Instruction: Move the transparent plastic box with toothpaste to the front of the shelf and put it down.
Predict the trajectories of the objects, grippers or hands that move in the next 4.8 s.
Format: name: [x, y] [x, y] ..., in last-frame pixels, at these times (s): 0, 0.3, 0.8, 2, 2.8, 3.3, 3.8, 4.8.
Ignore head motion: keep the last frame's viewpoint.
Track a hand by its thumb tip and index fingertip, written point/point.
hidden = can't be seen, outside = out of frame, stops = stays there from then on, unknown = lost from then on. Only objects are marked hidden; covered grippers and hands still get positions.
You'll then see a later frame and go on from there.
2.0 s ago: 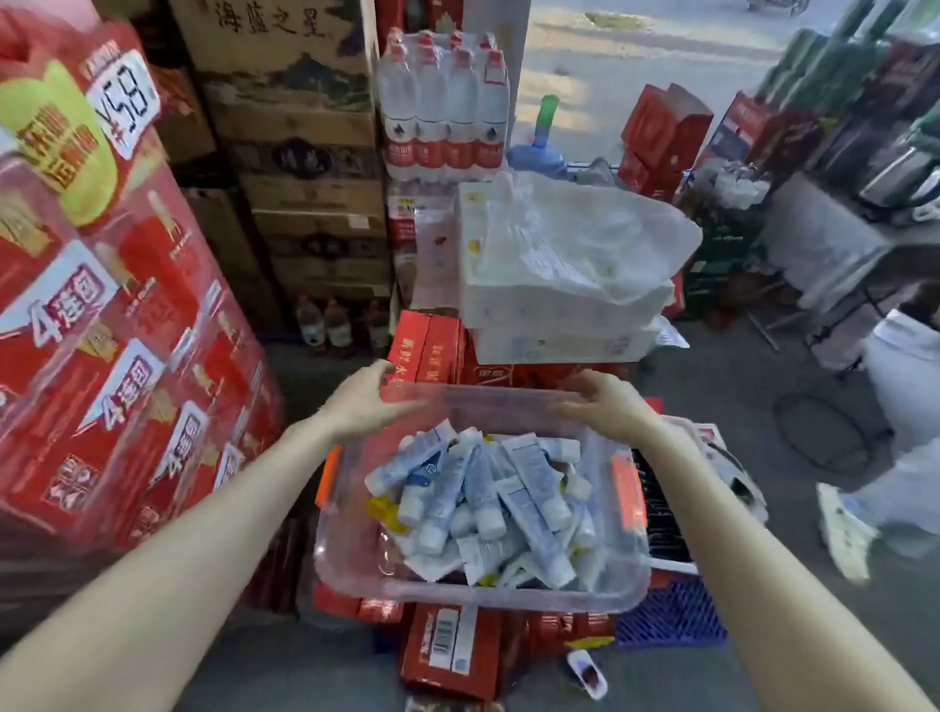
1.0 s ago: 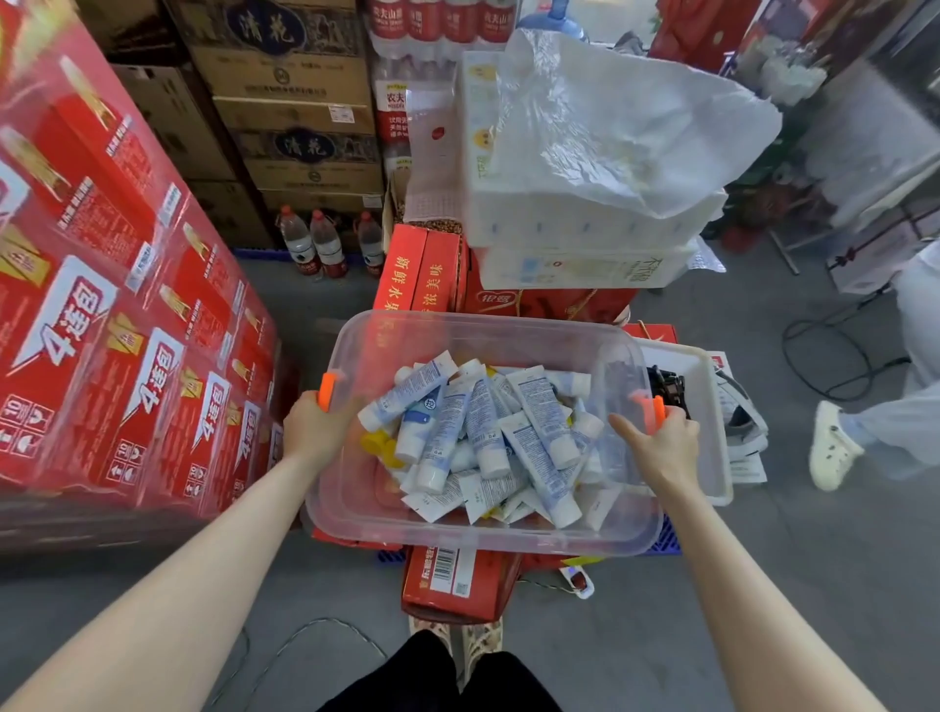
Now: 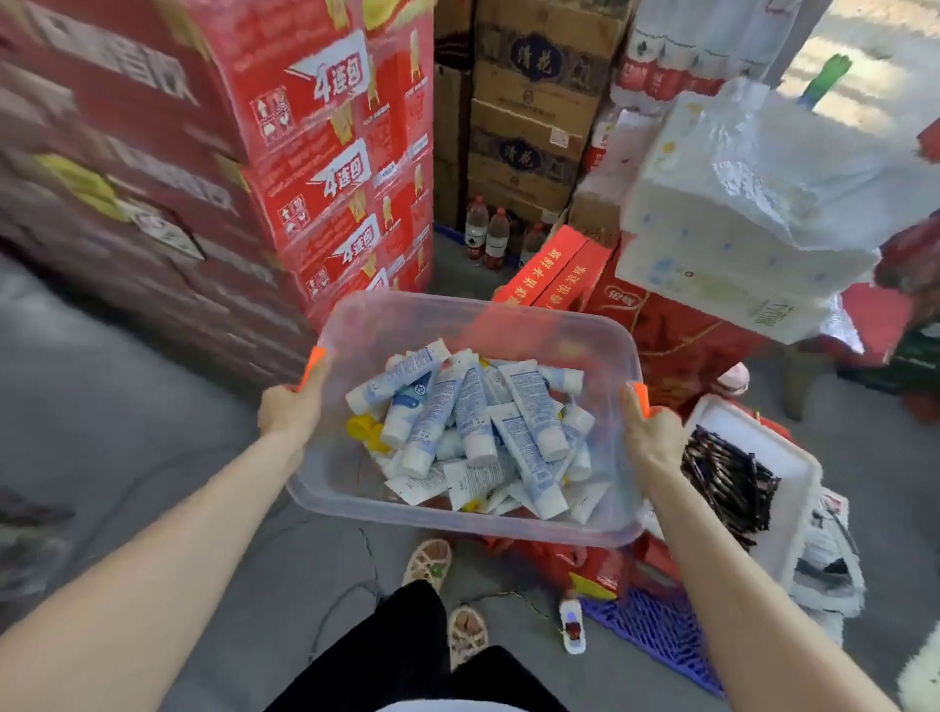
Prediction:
transparent plastic box with orange latches: [470, 418] [350, 457] [68, 471] outside outside outside outside outside
left hand: [327, 341]/[322, 401] [127, 458]/[158, 522] outside outside outside outside outside outside
right hand: [626, 381]/[626, 422] [483, 359]/[503, 396] [155, 323]/[206, 347] outside outside outside outside outside

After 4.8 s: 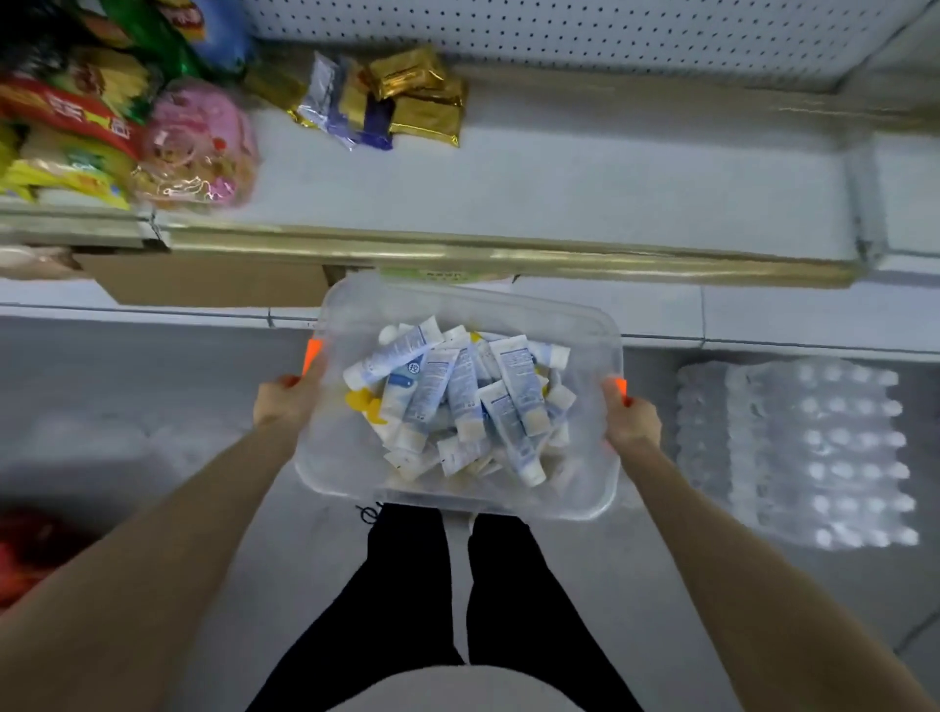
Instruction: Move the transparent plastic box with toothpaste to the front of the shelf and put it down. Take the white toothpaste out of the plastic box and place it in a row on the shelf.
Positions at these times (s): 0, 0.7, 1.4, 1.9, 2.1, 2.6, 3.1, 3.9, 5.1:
white toothpaste tube with blue print: [392, 354] [392, 354] [392, 354] [416, 360] [419, 361] [416, 370] [447, 303] outside outside
white toothpaste tube with blue print: [521, 385] [521, 385] [521, 385] [524, 374] [526, 376] [530, 376] [546, 320] hidden outside
left hand: [326, 342]/[315, 397] [350, 361]/[348, 392] [364, 363]/[355, 361] [445, 333]/[426, 320] [451, 334]/[430, 321] [446, 359]/[425, 358] [445, 313]/[439, 306] unknown
right hand: [609, 376]/[600, 416] [600, 346]/[600, 383] [582, 352]/[604, 343] [511, 336]/[534, 328] [507, 334]/[532, 329] [515, 347]/[521, 350] [562, 314]/[568, 311] unknown

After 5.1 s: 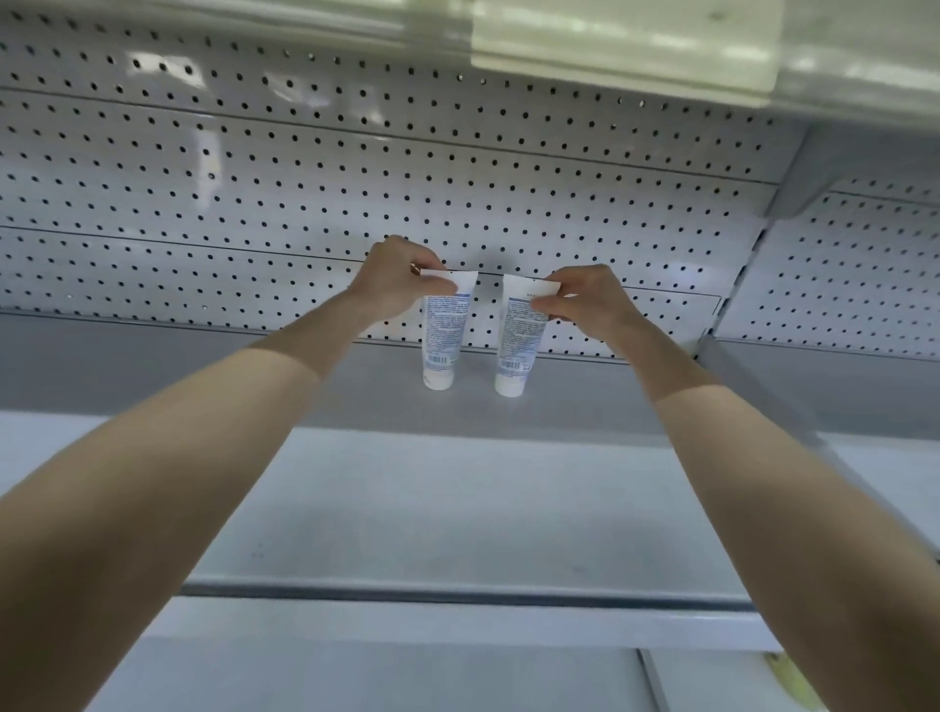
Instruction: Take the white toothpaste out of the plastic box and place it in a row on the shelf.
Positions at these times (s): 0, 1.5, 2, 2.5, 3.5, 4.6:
left hand: [452, 287]/[448, 281] [377, 443]/[358, 396] outside/[11, 652] outside outside outside
right hand: [536, 307]/[535, 295] [488, 437]/[522, 420] outside/[173, 670] outside outside outside

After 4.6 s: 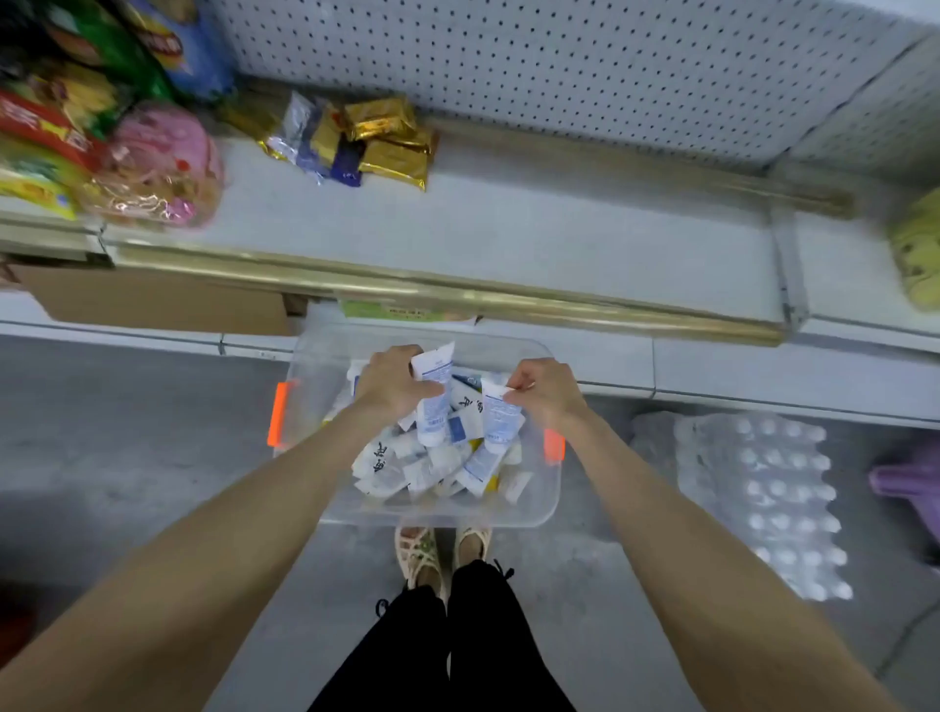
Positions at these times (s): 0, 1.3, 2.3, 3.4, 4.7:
white toothpaste tube with blue print: [432, 393] outside outside outside outside
white toothpaste tube with blue print: [499, 418] outside outside outside outside
left hand: [443, 387]/[425, 366] outside outside outside [462, 299]/[420, 254]
right hand: [508, 398]/[506, 391] outside outside outside [521, 283]/[536, 261]

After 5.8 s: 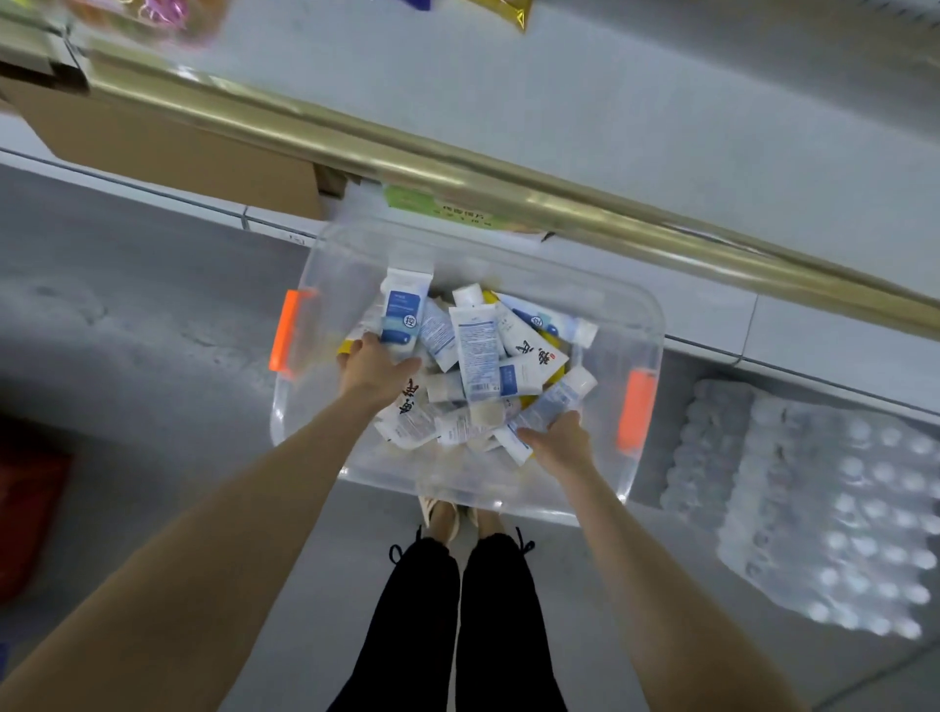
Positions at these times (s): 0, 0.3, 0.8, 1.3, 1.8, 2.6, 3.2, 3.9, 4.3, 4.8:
white toothpaste tube with dark blue label: [401, 320] [403, 316] [395, 323] [474, 340] hidden hidden hidden hidden hidden hidden
white toothpaste tube with blue print: [546, 413] [547, 413] [557, 413] [601, 444] hidden hidden hidden hidden hidden hidden
left hand: [416, 353]/[377, 341] [416, 338]/[387, 332] [407, 365]/[382, 334] [502, 349]/[475, 311] unknown
right hand: [518, 430]/[556, 421] [517, 427]/[567, 423] [544, 433]/[555, 430] [685, 438]/[656, 406] unknown

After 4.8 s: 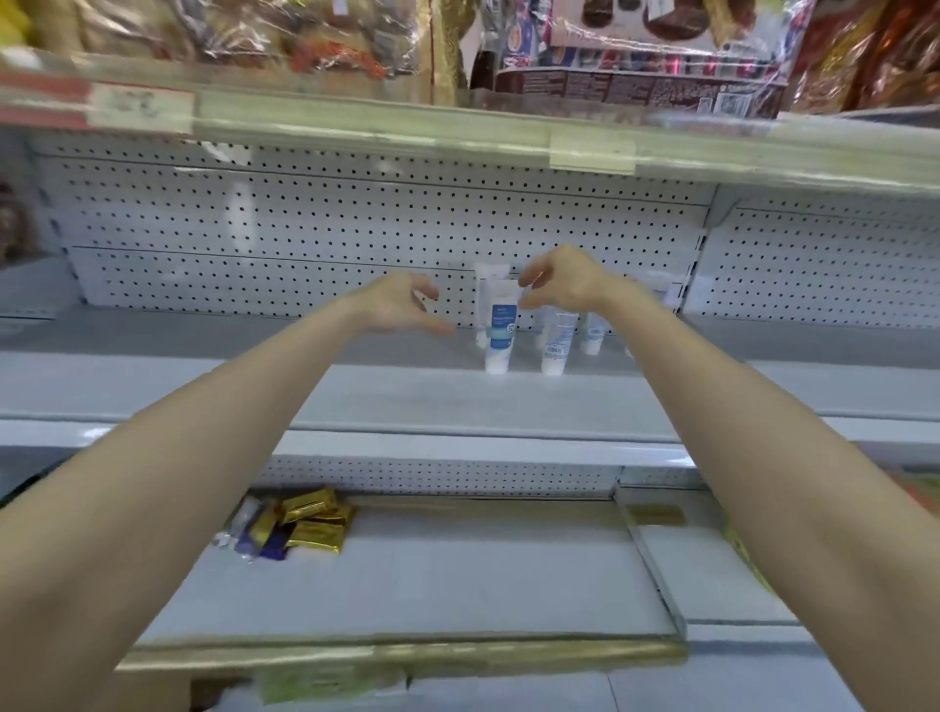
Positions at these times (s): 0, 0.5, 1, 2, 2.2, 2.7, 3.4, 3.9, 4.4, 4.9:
white toothpaste tube with blue print: outside outside outside outside outside outside [358, 597] [564, 413] [640, 344] [628, 334]
white toothpaste tube with blue print: outside outside outside outside outside outside [449, 600] [656, 430] [707, 351] [678, 331]
left hand: [458, 326]/[442, 294] [289, 477]/[288, 437] [256, 683]/[246, 651] outside outside outside [373, 578]/[345, 582] [576, 390]/[553, 379] [648, 322]/[633, 316] [631, 311]/[618, 305]
right hand: [518, 303]/[519, 286] [357, 472]/[369, 448] [319, 663]/[335, 643] outside outside outside [456, 572]/[464, 557] [673, 395]/[676, 379] [718, 323]/[715, 310] [686, 306]/[682, 296]

